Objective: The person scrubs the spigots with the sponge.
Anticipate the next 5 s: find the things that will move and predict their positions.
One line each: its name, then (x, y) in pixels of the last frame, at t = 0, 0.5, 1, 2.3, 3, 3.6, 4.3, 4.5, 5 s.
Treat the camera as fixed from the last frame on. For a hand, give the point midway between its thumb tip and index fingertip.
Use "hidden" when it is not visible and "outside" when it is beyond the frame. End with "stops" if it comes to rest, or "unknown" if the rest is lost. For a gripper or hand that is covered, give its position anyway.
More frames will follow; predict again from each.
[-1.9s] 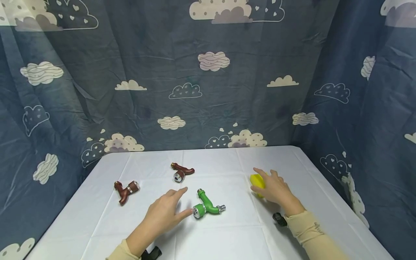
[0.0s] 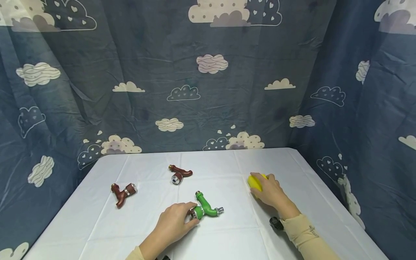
green spigot: (205, 207) (205, 207) (206, 207) (209, 194) (213, 208) (209, 207) (216, 217) (214, 212) (214, 208)
yellow sponge: (256, 183) (258, 181) (256, 182) (226, 200) (231, 193) (234, 190) (224, 201) (226, 198) (233, 191)
left hand: (204, 213) (204, 212) (204, 213) (213, 191) (213, 192) (210, 190) (216, 194) stops
right hand: (257, 181) (258, 175) (257, 173) (226, 208) (231, 199) (235, 195) (225, 208) (227, 204) (236, 193)

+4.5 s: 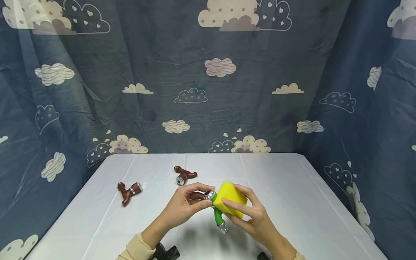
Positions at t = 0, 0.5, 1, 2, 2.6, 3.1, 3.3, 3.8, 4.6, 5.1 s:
green spigot: (218, 214) (218, 209) (225, 212) (225, 188) (218, 178) (213, 175) (213, 175) (211, 175) (210, 176) (215, 183)
yellow sponge: (230, 200) (237, 194) (239, 198) (237, 203) (238, 199) (238, 196) (237, 196) stops
left hand: (219, 195) (219, 196) (218, 202) (216, 187) (211, 183) (210, 184) (210, 184) (209, 182) (208, 181) (211, 185)
right hand: (231, 207) (240, 196) (249, 185) (246, 188) (248, 185) (246, 188) (244, 190) (241, 192) (240, 195) (237, 199)

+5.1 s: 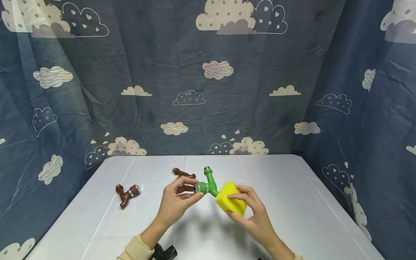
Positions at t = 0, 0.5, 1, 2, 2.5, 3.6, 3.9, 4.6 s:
green spigot: (211, 187) (210, 197) (217, 215) (215, 220) (223, 217) (215, 191) (213, 188) (207, 180)
left hand: (207, 188) (214, 195) (215, 201) (213, 204) (218, 204) (208, 189) (207, 188) (204, 187)
right hand: (233, 203) (230, 210) (234, 205) (243, 193) (244, 190) (240, 196) stops

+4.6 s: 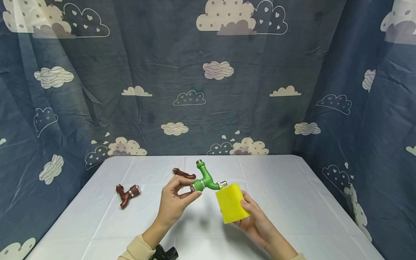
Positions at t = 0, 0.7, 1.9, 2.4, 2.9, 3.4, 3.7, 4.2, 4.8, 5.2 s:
green spigot: (207, 181) (206, 183) (216, 215) (215, 223) (221, 223) (227, 214) (222, 199) (211, 184) (209, 180) (208, 181)
yellow sponge: (232, 204) (231, 205) (229, 202) (232, 200) (232, 201) (232, 203) (228, 212) (231, 205) (233, 199) (233, 196)
left hand: (205, 187) (204, 185) (215, 201) (215, 206) (217, 208) (219, 207) (214, 198) (205, 186) stops
right hand: (241, 195) (236, 200) (233, 207) (236, 202) (242, 194) (240, 196) (238, 197) (241, 194) (238, 195) (236, 201)

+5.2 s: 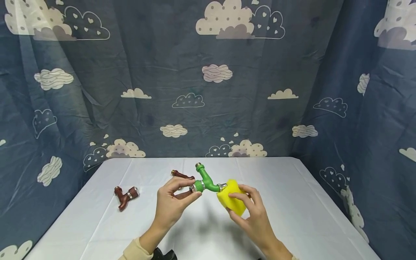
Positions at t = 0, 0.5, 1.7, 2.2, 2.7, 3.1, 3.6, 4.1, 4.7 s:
green spigot: (207, 182) (206, 183) (203, 186) (202, 185) (207, 191) (213, 217) (213, 216) (217, 212) (213, 187)
yellow sponge: (231, 198) (233, 198) (231, 203) (228, 200) (220, 203) (219, 198) (229, 186) (223, 187) (218, 203)
left hand: (205, 187) (203, 185) (198, 181) (197, 181) (205, 188) (210, 198) (208, 202) (209, 201) (205, 190)
right hand: (235, 202) (235, 203) (233, 207) (231, 206) (224, 209) (223, 204) (234, 190) (232, 181) (225, 187)

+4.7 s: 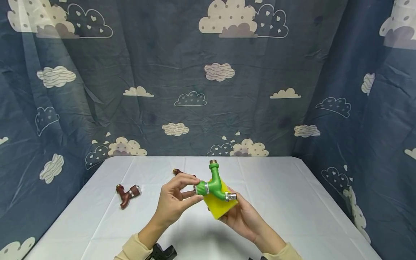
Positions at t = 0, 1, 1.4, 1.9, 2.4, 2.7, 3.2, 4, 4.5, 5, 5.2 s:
green spigot: (215, 186) (204, 175) (205, 176) (205, 181) (207, 191) (217, 206) (219, 207) (208, 179) (208, 185) (202, 193) (200, 193)
yellow sponge: (220, 202) (218, 200) (221, 201) (220, 197) (222, 195) (227, 189) (230, 183) (215, 191) (219, 187) (217, 188) (215, 190)
left hand: (207, 189) (200, 183) (201, 181) (204, 183) (211, 191) (213, 199) (210, 200) (206, 188) (209, 184) (208, 184) (210, 189)
right hand: (227, 186) (225, 192) (225, 195) (224, 198) (224, 200) (229, 194) (235, 180) (221, 179) (222, 182) (220, 190) (218, 194)

